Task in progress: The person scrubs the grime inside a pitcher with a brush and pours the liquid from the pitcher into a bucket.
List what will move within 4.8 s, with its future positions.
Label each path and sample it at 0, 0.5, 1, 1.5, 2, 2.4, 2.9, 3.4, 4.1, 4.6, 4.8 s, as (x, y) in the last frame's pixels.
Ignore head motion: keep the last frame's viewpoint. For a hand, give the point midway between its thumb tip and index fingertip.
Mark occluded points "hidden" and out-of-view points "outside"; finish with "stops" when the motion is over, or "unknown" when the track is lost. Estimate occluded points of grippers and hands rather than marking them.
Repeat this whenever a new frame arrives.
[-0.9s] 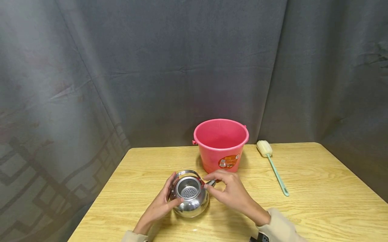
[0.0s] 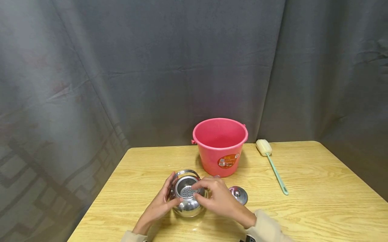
right hand: (194, 195) (192, 200) (191, 199) (189, 199) (188, 202) (188, 203) (188, 203) (187, 203) (189, 200) (189, 197) (189, 196)

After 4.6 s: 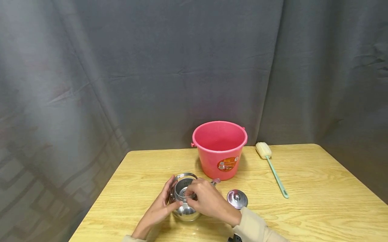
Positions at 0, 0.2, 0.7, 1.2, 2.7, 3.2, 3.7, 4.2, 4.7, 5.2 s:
perforated metal tea strainer: (185, 188) (185, 187) (184, 187) (185, 187) (204, 185) (215, 185) (223, 184) (234, 184) (239, 184) (244, 185)
right hand: (189, 200) (188, 200) (187, 198) (187, 199) (209, 197) (221, 197) (230, 197) (239, 197) (244, 197) (248, 198)

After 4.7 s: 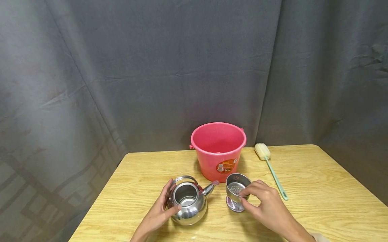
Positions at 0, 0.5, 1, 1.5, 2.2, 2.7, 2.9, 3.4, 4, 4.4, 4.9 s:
perforated metal tea strainer: (238, 187) (244, 188) (249, 189) (254, 190) (260, 191) (262, 193) (262, 193) (263, 195) stops
right hand: (243, 200) (248, 201) (254, 202) (260, 204) (265, 205) (267, 207) stops

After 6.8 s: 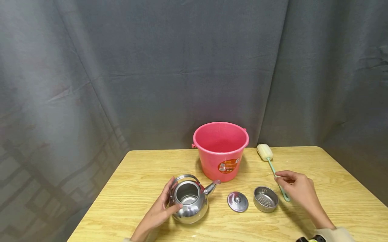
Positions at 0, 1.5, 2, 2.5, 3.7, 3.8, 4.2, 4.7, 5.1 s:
sponge brush with green handle: (273, 169) (273, 169) (273, 169) (273, 169) (276, 169) (277, 168) (282, 167) (287, 167) (289, 166)
right hand: (279, 177) (286, 185) (285, 187) (287, 186) (288, 178) (289, 178) (295, 177) (303, 177) (306, 176)

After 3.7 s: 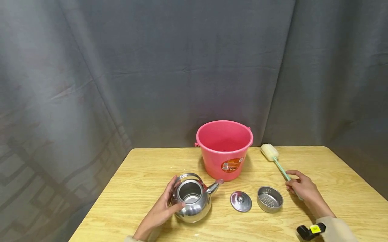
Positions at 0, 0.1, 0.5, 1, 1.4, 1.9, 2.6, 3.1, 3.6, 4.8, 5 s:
sponge brush with green handle: (281, 169) (281, 169) (287, 168) (292, 167) (294, 167) (299, 169) (299, 171) (298, 171) (291, 173) (258, 178) (253, 180)
right hand: (293, 179) (294, 178) (301, 178) (308, 177) (311, 177) (320, 182) (322, 186) (323, 189) (318, 193) (283, 195) (279, 196)

